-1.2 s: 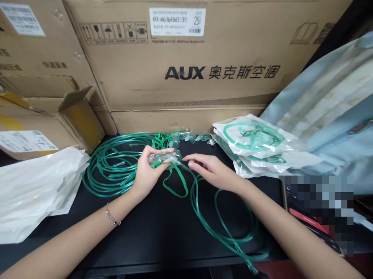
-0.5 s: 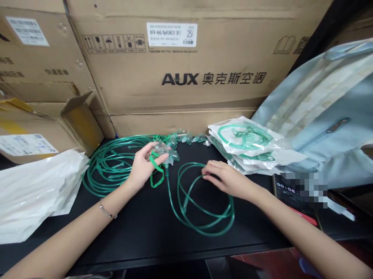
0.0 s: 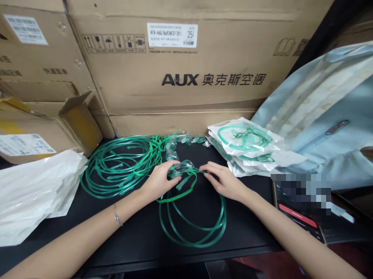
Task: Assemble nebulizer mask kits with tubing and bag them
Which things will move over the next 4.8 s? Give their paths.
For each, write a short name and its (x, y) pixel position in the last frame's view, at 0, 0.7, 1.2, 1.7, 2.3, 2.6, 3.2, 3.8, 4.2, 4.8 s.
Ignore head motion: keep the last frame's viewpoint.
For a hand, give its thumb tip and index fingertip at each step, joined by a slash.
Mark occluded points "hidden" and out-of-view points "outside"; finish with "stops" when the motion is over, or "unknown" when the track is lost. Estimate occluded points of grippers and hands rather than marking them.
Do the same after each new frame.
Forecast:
clear nebulizer mask with green strap and tubing: (183, 170) (187, 166) (188, 169) (189, 169) (189, 170) (190, 171) (196, 170) (194, 169) stops
left hand: (180, 176)/(182, 164) (184, 169)/(183, 158) (185, 173)/(185, 162) (180, 196)/(179, 176) (182, 196)/(181, 196) (187, 199)/(189, 201) (190, 167)/(192, 170) (189, 171)/(188, 173) (182, 175)/(191, 173) (186, 168)/(191, 172)
right hand: (205, 174)/(196, 173) (197, 175)/(189, 176) (201, 172)/(197, 165) (202, 169)/(198, 170) (202, 169)/(197, 171) (201, 170)/(196, 171) (199, 174)/(195, 162) (193, 168)/(192, 166) stops

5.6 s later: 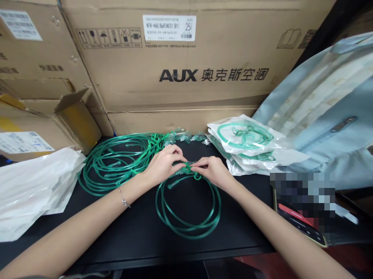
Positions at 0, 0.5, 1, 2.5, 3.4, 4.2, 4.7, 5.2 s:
white and clear plastic pouch: (34, 185) (34, 185) (34, 185) (34, 185) (34, 185) (34, 185) (34, 185) (11, 188)
left hand: (185, 164)/(186, 162) (180, 165)/(187, 166) (185, 168)/(190, 164) (162, 169)/(173, 163) (155, 201)/(165, 177) (157, 201)/(165, 177) (143, 188)/(150, 174) (48, 176)/(51, 180)
right hand: (192, 168)/(188, 167) (194, 167)/(194, 169) (195, 174)/(195, 160) (203, 185)/(200, 177) (204, 196)/(192, 180) unknown

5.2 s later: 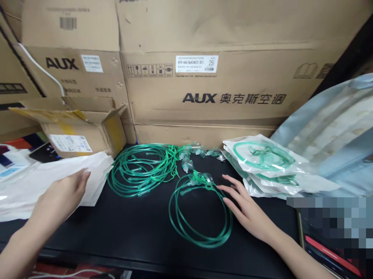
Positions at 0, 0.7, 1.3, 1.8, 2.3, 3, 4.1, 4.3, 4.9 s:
clear nebulizer mask with green strap and tubing: (201, 181) (201, 181) (201, 181) (201, 180) (205, 183) (184, 183) (195, 178) (190, 178) (186, 181)
white and clear plastic pouch: (61, 180) (167, 150) (206, 149) (213, 155) (212, 157) (205, 163) (202, 157) (202, 158) (197, 161)
left hand: (89, 174)/(87, 177) (165, 181)/(181, 175) (185, 165)/(188, 163) (197, 187)/(195, 168) (203, 185)/(221, 174) (173, 183)/(184, 179) (192, 181)/(194, 167) (190, 183)/(194, 169) (164, 191)/(161, 193)
right hand: (224, 199)/(216, 188) (222, 169)/(225, 143) (211, 169)/(209, 159) (230, 156)/(223, 151) (229, 158)/(224, 153) (216, 165)/(212, 164) (198, 182)/(195, 170) (198, 181)/(194, 172) (198, 182)/(192, 174)

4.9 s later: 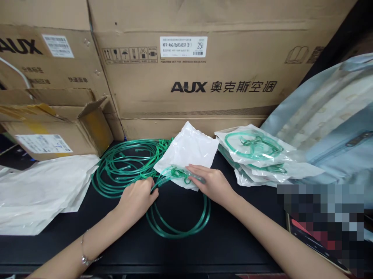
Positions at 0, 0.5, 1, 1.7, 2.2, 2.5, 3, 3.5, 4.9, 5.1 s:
clear nebulizer mask with green strap and tubing: (178, 175) (179, 176) (181, 171) (182, 181) (184, 177) (184, 180) (183, 175) (184, 172) (185, 171) (186, 169)
white and clear plastic pouch: (188, 155) (190, 157) (194, 155) (190, 169) (188, 163) (186, 166) (182, 164) (185, 165) (185, 168) (186, 168)
left hand: (156, 187)/(153, 190) (169, 184)/(161, 175) (168, 164)/(161, 159) (171, 175)/(162, 174) (175, 182)/(175, 173) (173, 188)/(176, 182) (174, 177)/(171, 176) (173, 181)/(170, 174) (174, 179)/(174, 176) (175, 186)/(175, 172)
right hand: (191, 176)/(184, 168) (194, 172)/(187, 169) (194, 176)/(184, 171) (210, 203)/(211, 186) (208, 186)/(200, 182) (205, 180)/(201, 182) (204, 184)/(197, 180) (206, 186)/(199, 181) (201, 179)/(196, 181) (203, 177)/(196, 179)

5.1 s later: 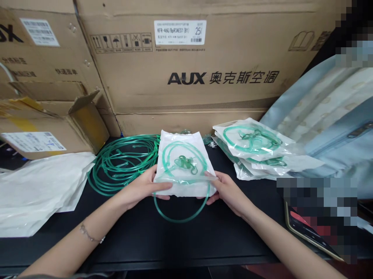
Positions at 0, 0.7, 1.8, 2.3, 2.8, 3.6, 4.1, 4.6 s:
clear nebulizer mask with green strap and tubing: (185, 165) (187, 162) (189, 159) (192, 159) (191, 157) (201, 152) (202, 196) (179, 181)
white and clear plastic pouch: (185, 164) (187, 163) (187, 165) (187, 165) (188, 163) (202, 163) (200, 209) (182, 197)
left hand: (173, 183)/(173, 168) (169, 185)/(169, 167) (174, 175)/(169, 174) (172, 173)/(168, 170) (164, 173)/(158, 157) (164, 197)/(176, 189) (215, 166)/(219, 144) (174, 159)/(173, 156)
right hand: (202, 173)/(195, 175) (204, 178)/(199, 176) (195, 182)/(195, 178) (195, 177)/(196, 178) (208, 181)/(214, 160) (227, 170)/(234, 163) (225, 143)/(207, 140) (196, 154)/(193, 155)

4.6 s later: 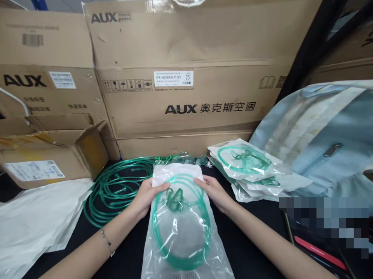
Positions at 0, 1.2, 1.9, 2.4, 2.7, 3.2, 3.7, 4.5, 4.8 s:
clear nebulizer mask with green strap and tubing: (178, 206) (175, 207) (176, 204) (182, 200) (182, 200) (183, 199) (194, 177) (247, 148) (245, 150)
white and clear plastic pouch: (182, 225) (181, 227) (182, 220) (187, 216) (187, 216) (186, 215) (201, 185) (254, 152) (254, 152)
left hand: (172, 182)/(171, 179) (171, 182)/(168, 176) (169, 181)/(163, 172) (163, 237)/(174, 206) (162, 240)/(174, 209) (155, 225)/(166, 202) (171, 198)/(175, 184) (238, 152)/(239, 148) (224, 155)/(228, 152)
right hand: (193, 176)/(190, 177) (194, 180)/(195, 182) (192, 177)/(190, 175) (204, 219)/(193, 191) (208, 228)/(194, 201) (209, 210)/(204, 185) (226, 179)/(222, 165) (248, 161)/(246, 149) (249, 159)/(245, 147)

